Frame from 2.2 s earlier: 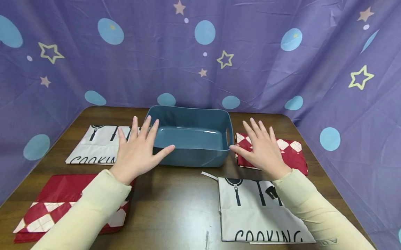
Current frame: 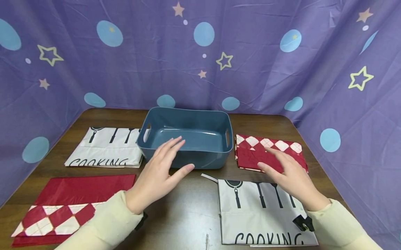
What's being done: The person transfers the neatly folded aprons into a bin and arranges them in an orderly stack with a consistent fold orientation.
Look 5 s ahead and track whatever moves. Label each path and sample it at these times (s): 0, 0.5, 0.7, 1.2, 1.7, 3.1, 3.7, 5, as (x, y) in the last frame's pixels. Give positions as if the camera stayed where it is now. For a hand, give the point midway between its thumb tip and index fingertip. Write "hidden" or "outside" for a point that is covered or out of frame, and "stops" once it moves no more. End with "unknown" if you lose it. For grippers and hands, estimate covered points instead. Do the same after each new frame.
left hand: (185, 154) (189, 158) (192, 161) (198, 169) (205, 176) (216, 190) stops
right hand: (258, 156) (264, 160) (264, 163) (262, 170) (265, 177) (283, 187) (289, 190) (287, 192)

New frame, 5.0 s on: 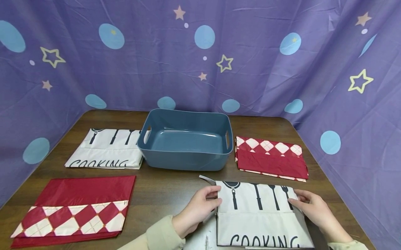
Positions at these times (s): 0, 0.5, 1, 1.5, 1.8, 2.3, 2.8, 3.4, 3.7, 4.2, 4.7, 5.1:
white apron with utensil print: (258, 213) (256, 212) (255, 212) (254, 211) (252, 207) (250, 206) (249, 203) (247, 199) (246, 195) (244, 189) (239, 183) (234, 176)
left hand: (217, 194) (214, 192) (214, 194) (215, 197) (214, 196) (210, 194) (209, 191) (205, 186) (204, 183) (200, 176) (195, 170) (190, 164)
right hand: (287, 194) (286, 194) (285, 194) (285, 193) (283, 191) (281, 188) (281, 186) (281, 181) (281, 177) (279, 170) (274, 163) (269, 157)

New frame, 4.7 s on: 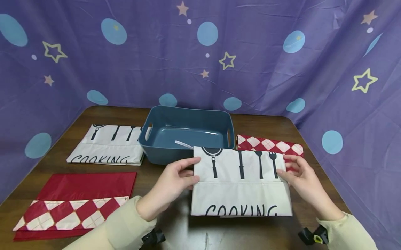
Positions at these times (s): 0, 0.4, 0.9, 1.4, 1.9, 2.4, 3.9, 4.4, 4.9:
white apron with utensil print: (240, 181) (235, 175) (229, 166) (223, 160) (219, 153) (215, 147) (199, 124) (194, 121) (191, 121)
left hand: (196, 168) (191, 162) (184, 153) (179, 147) (175, 140) (171, 134) (157, 108) (152, 101) (148, 98)
right hand: (275, 162) (271, 156) (265, 150) (261, 143) (256, 136) (252, 130) (235, 113) (229, 111) (225, 110)

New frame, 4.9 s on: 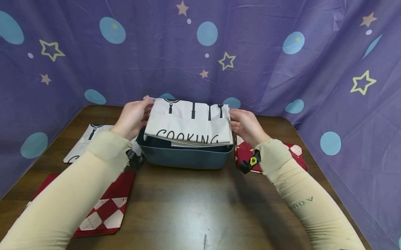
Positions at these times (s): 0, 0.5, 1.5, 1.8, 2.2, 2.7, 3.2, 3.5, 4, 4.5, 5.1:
white apron with utensil print: (190, 122) (187, 132) (186, 143) stops
left hand: (147, 98) (147, 101) (141, 103) (141, 104) (140, 108) (132, 115) (123, 126) (116, 133) (97, 147) (86, 156) (74, 165)
right hand: (224, 110) (222, 116) (220, 114) (217, 114) (212, 116) (201, 122) (190, 132) (186, 139) (181, 151) (179, 159) (169, 168)

